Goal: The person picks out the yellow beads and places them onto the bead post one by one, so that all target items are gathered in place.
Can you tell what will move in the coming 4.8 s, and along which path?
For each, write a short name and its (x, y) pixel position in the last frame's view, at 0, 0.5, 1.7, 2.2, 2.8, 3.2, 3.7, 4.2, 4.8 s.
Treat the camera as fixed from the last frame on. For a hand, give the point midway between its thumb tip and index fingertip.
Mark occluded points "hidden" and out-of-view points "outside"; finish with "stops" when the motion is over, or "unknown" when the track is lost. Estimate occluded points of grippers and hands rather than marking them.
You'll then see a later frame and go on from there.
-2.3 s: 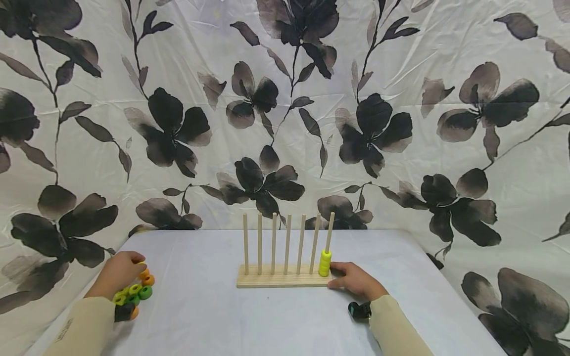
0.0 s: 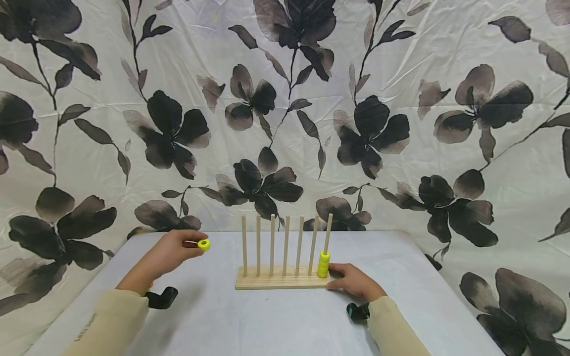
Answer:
yellow bead: (204, 244) (218, 244) (256, 238) (271, 235) (286, 231) (295, 227) (305, 219) (316, 212) (327, 211)
left hand: (200, 245) (214, 242) (251, 237) (265, 234) (280, 231) (288, 226) (298, 218) (309, 212) (319, 210)

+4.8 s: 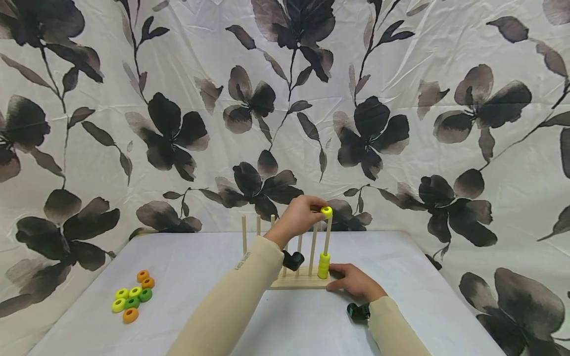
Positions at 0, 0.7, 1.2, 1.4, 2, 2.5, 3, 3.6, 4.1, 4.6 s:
yellow bead: (327, 212) (331, 210) (331, 212) (331, 213) (326, 249) stops
left hand: (319, 211) (323, 210) (323, 211) (322, 212) (321, 210) (311, 206) (287, 204) (251, 202) (217, 209) (194, 226)

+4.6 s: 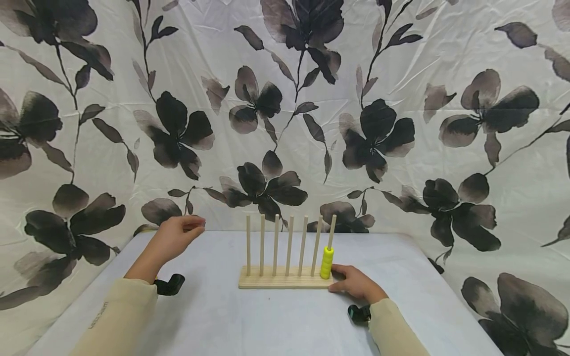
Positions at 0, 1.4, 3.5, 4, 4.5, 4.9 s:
yellow bead: hidden hidden hidden (128, 286) (132, 276) (148, 268)
left hand: (199, 224) (142, 267) unknown

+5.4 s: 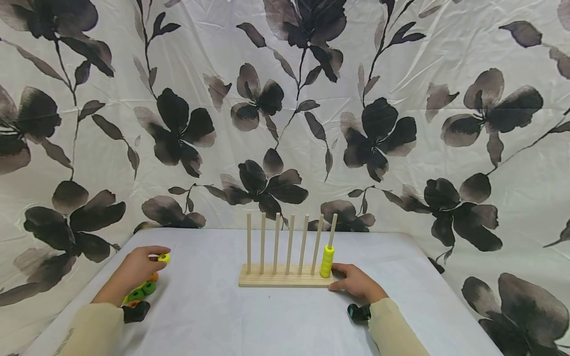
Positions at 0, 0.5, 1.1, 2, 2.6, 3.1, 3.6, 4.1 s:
yellow bead: (164, 258) (179, 253) (197, 247) (221, 242) (240, 239) (257, 234) (273, 230) (292, 223)
left hand: (162, 257) (177, 252) (193, 247) (215, 241) (233, 238) (250, 232) (266, 229) (285, 222)

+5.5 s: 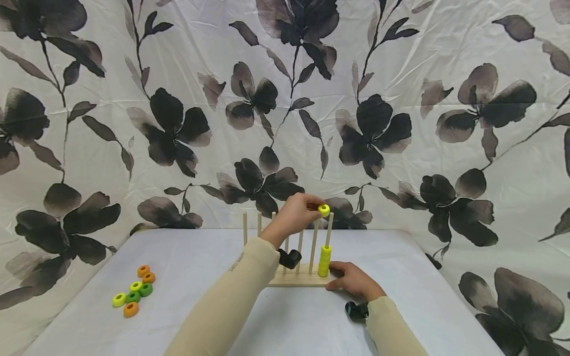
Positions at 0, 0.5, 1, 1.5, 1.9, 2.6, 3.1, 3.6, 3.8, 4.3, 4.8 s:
yellow bead: (323, 210) (328, 207) (331, 209) (331, 221) (327, 242) stops
left hand: (316, 209) (320, 206) (322, 208) (323, 210) (321, 209) (304, 206) (280, 200) (252, 203) (241, 205) (214, 216) (191, 224)

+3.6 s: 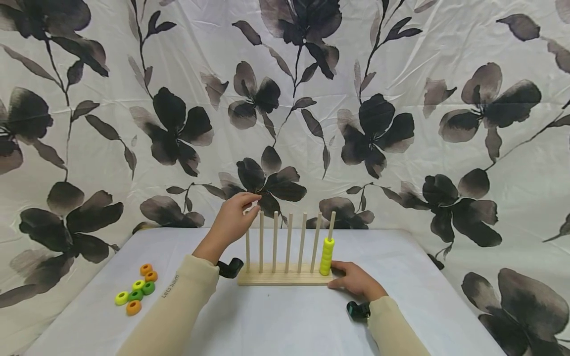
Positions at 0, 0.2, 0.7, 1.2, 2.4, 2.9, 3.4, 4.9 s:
left hand: (254, 202) (243, 205) (217, 216) (193, 223) (154, 246) (144, 260) (138, 276) (135, 283)

